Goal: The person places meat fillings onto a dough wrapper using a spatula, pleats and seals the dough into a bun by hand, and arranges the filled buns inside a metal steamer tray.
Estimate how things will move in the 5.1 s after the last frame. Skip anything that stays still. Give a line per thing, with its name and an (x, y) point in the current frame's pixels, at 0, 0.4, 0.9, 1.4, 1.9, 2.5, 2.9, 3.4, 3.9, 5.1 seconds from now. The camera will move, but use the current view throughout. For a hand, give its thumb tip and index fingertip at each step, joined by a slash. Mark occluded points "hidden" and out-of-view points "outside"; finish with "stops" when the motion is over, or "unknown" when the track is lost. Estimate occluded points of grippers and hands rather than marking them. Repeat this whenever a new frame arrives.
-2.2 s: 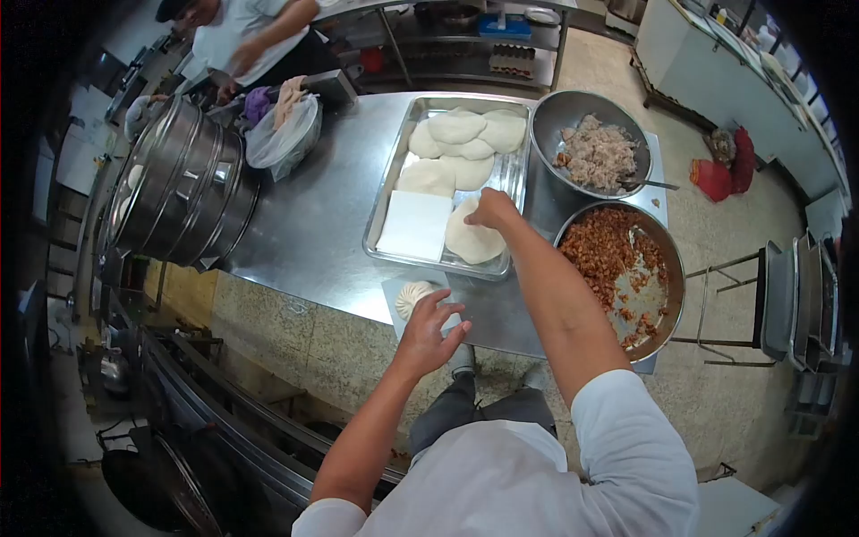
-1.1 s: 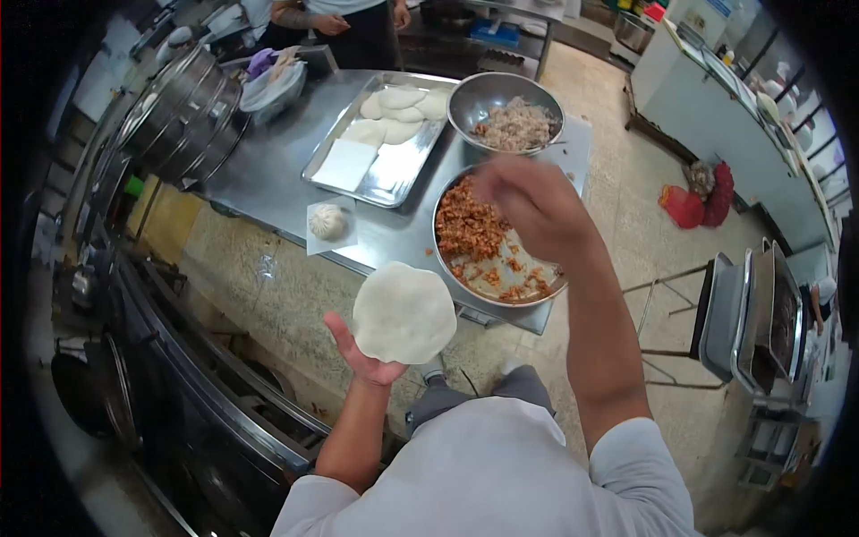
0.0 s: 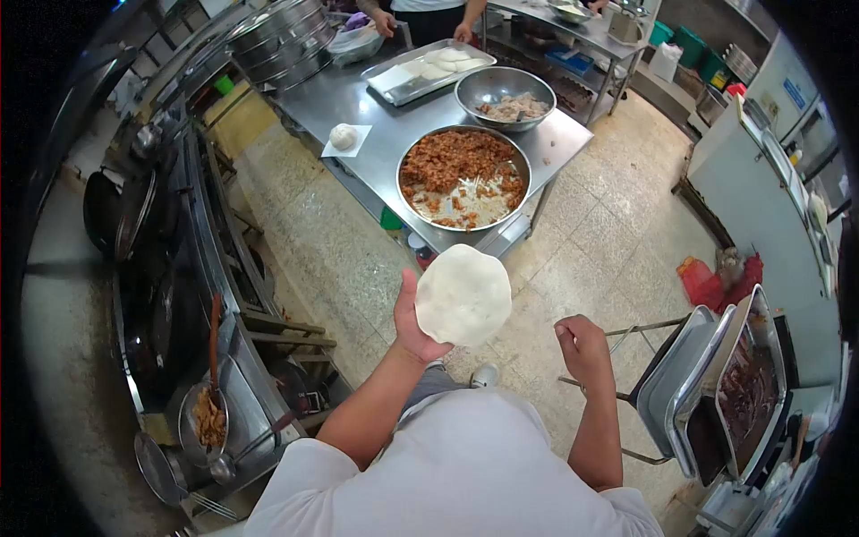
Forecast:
round dough wrapper: (463, 295) (459, 300) (414, 283) (384, 238) (361, 251) (352, 257) (358, 254) (349, 258) stops
left hand: (404, 268)/(465, 257) (397, 283)/(454, 262) (364, 268)/(413, 254) (330, 234)/(371, 215) (313, 252)/(345, 230) (308, 258)/(339, 236) (315, 252)/(348, 234) (307, 259)/(339, 239) (303, 267)/(334, 247) (303, 264)/(337, 239)
right hand: (562, 329)/(559, 327) (545, 321)/(541, 314) (491, 277)/(481, 272) (417, 214)/(414, 216) (386, 188)/(385, 188) (406, 194)/(403, 195) (406, 219)/(412, 218) (389, 222)/(378, 215) (378, 227)/(368, 219) (378, 234)/(368, 225)

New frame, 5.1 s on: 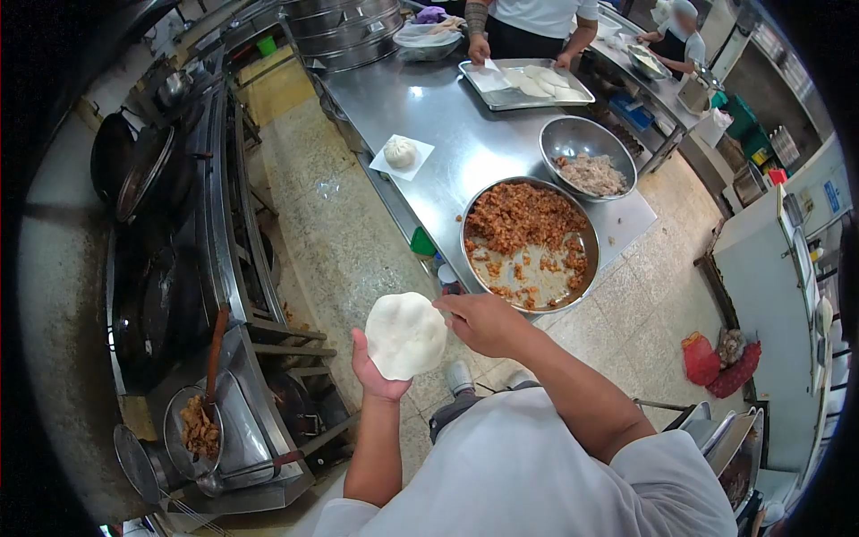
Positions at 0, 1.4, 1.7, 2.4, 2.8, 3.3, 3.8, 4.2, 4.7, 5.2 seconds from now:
round dough wrapper: (405, 334) (404, 334) (401, 334) (396, 335) (394, 337) (402, 332) (405, 328) (430, 315) (431, 302) (386, 259)
white paper square: (489, 75) (489, 75) (489, 75) (489, 75) (489, 75) (489, 75) (489, 75) (489, 75) (489, 75) (513, 142)
right hand: (453, 321)/(440, 305) (449, 316)/(434, 298) (449, 319)/(433, 298) (430, 250)/(441, 217) (429, 259)/(441, 230) (445, 248)/(460, 222) (454, 261)/(457, 244) (480, 268)/(479, 269) (499, 205)/(505, 203) (486, 158)/(501, 154)

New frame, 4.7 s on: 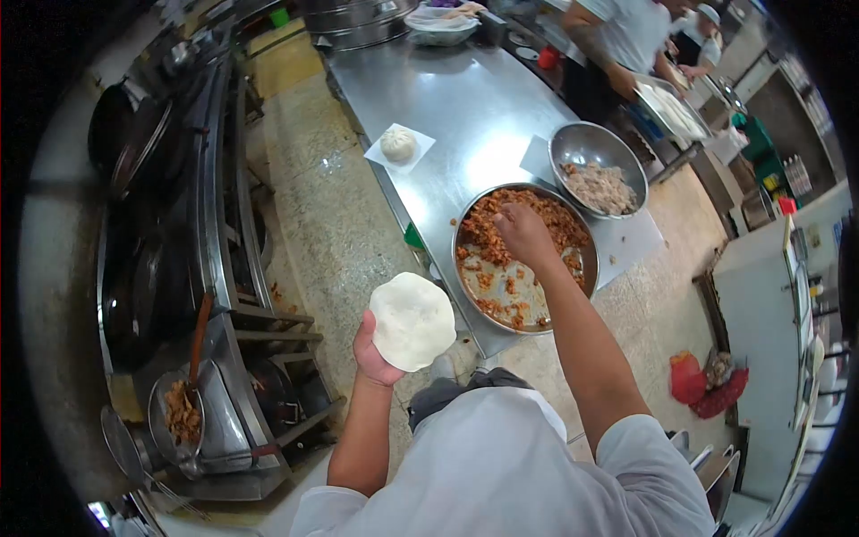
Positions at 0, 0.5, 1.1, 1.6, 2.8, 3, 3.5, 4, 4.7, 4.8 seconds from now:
round dough wrapper: (412, 321) (369, 267) (336, 181) (365, 174) (362, 174) (361, 175) (372, 168) (418, 211) (430, 280) (433, 290)
white paper square: (538, 160) (533, 158) (467, 160) (456, 149) (440, 151) stops
flat metal spatula: hidden (615, 215) (615, 215) (615, 215) (615, 215) (615, 215) (615, 215) (624, 206) (545, 255) (538, 260)
left hand: (361, 312)/(406, 289) (323, 259)/(365, 242) (308, 166)/(342, 169) (345, 156)/(375, 162) (341, 156)/(372, 163) (340, 157)/(371, 164) (345, 147)/(379, 153) (377, 192)/(415, 189) (399, 255)/(431, 254) (407, 263)/(437, 265)
right hand: (496, 218)/(504, 214) (490, 159)/(506, 156) (428, 173)/(440, 161) (428, 165)/(437, 153) (430, 152)/(440, 136) (424, 155)/(434, 141) (445, 170)/(448, 156) (624, 218)/(624, 225) (577, 283)/(571, 270) (562, 290)/(555, 278)

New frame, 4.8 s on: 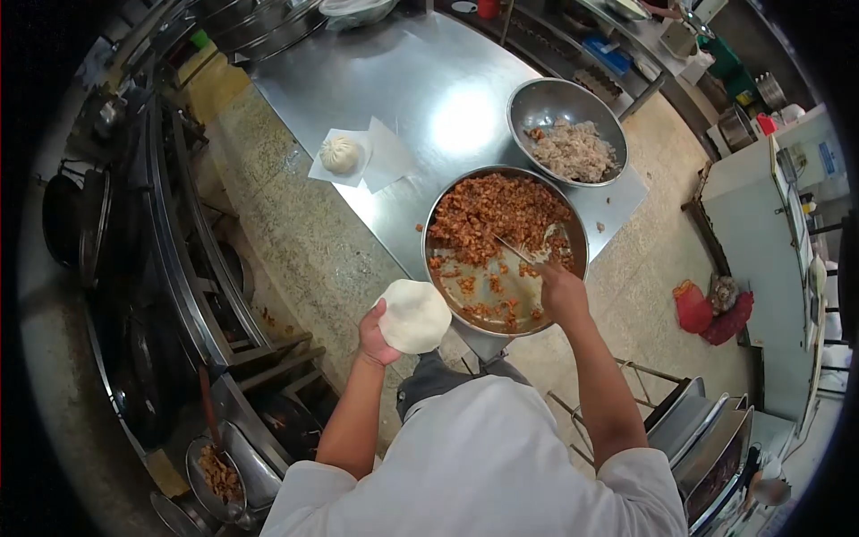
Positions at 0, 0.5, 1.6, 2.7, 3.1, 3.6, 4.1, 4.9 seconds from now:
round dough wrapper: (413, 317) hidden (448, 279) (395, 314) (421, 285) (463, 271) (440, 264) (422, 289)
flat metal spatula: (519, 254) (503, 277) (481, 284) (486, 310) (510, 291) (507, 290) (493, 292) (511, 279)
right hand: (550, 281)/(541, 268) (531, 294)/(519, 282) (530, 322)/(516, 306) (512, 326)/(504, 312) (537, 320)/(530, 305) (552, 331)/(542, 309) (550, 332)/(537, 311) (564, 316)/(554, 298)

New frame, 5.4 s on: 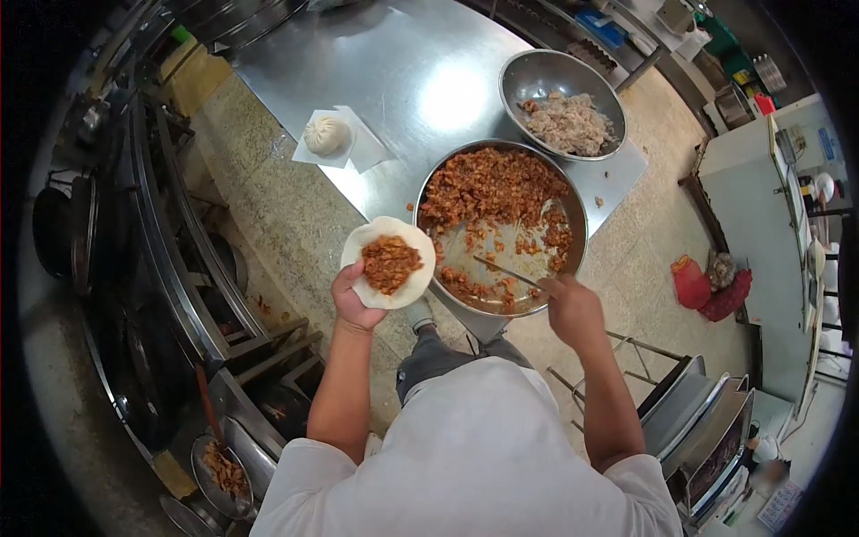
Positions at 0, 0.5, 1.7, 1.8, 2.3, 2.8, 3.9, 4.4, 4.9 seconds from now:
round dough wrapper: (388, 263) (382, 301) (439, 234) (441, 228) (492, 229) (489, 173) (499, 189) (489, 209) (489, 235)
flat metal spatula: (511, 274) (483, 280) (505, 249) (582, 224) (557, 114) (554, 131) (571, 199) (567, 218) (527, 241)
left hand: (358, 265)/(379, 232) (349, 300)/(374, 273) (421, 236)/(436, 205) (424, 235)/(435, 204) (460, 232)/(469, 196) (474, 164)/(477, 150) (464, 184)/(489, 164) (467, 201)/(486, 183) (468, 220)/(493, 203)
right hand: (553, 298)/(543, 286) (522, 309)/(513, 295) (563, 287)/(552, 272) (606, 246)/(597, 232) (585, 126)/(579, 125) (581, 140)/(573, 133) (619, 226)/(608, 210) (596, 236)/(589, 222) (588, 249)/(576, 236)

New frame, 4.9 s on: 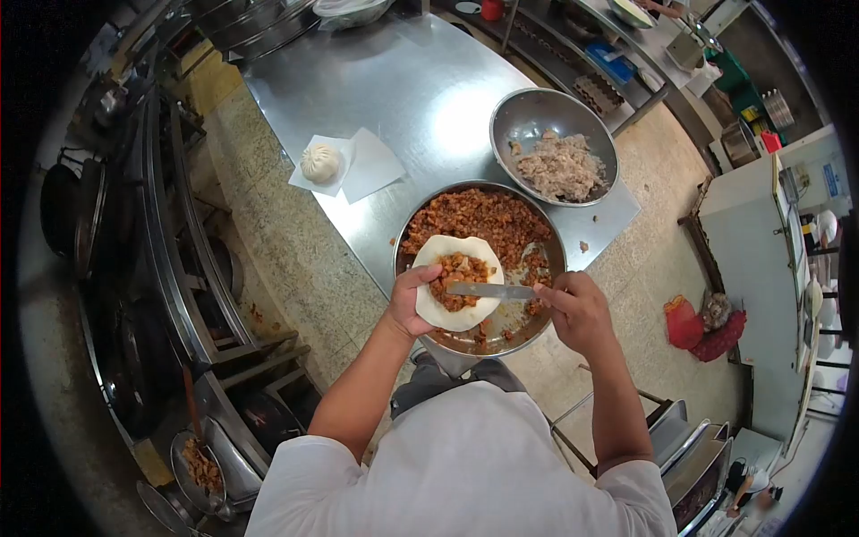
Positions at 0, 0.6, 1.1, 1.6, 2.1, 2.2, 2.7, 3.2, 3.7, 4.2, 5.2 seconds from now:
round dough wrapper: (456, 282) (467, 284) (536, 269) (581, 239) (554, 237) (559, 231) (544, 249) (548, 261) (547, 244) (539, 230) (541, 255)
flat metal spatula: (494, 290) (497, 286) (617, 166) (604, 186) (618, 188) (608, 205) (618, 191) (605, 190) (612, 205) (587, 235) (612, 203)
left hand: (436, 267)/(465, 250) (446, 280)/(470, 248) (515, 275)/(518, 237) (571, 242)/(575, 219) (539, 233)/(546, 215) (539, 225)/(548, 208) (531, 250)/(536, 227) (526, 261)/(537, 240) (529, 240)/(537, 223) (526, 236)/(522, 211) (516, 260)/(528, 235)
right hand: (556, 301)/(543, 289) (564, 300)/(552, 287) (641, 171)/(628, 169) (627, 178)/(616, 179) (645, 192)/(636, 186) (642, 210)/(634, 202) (651, 193)/(638, 189) (637, 186)/(629, 185) (638, 206)/(629, 203) (630, 246)/(624, 236) (638, 202)/(632, 204)

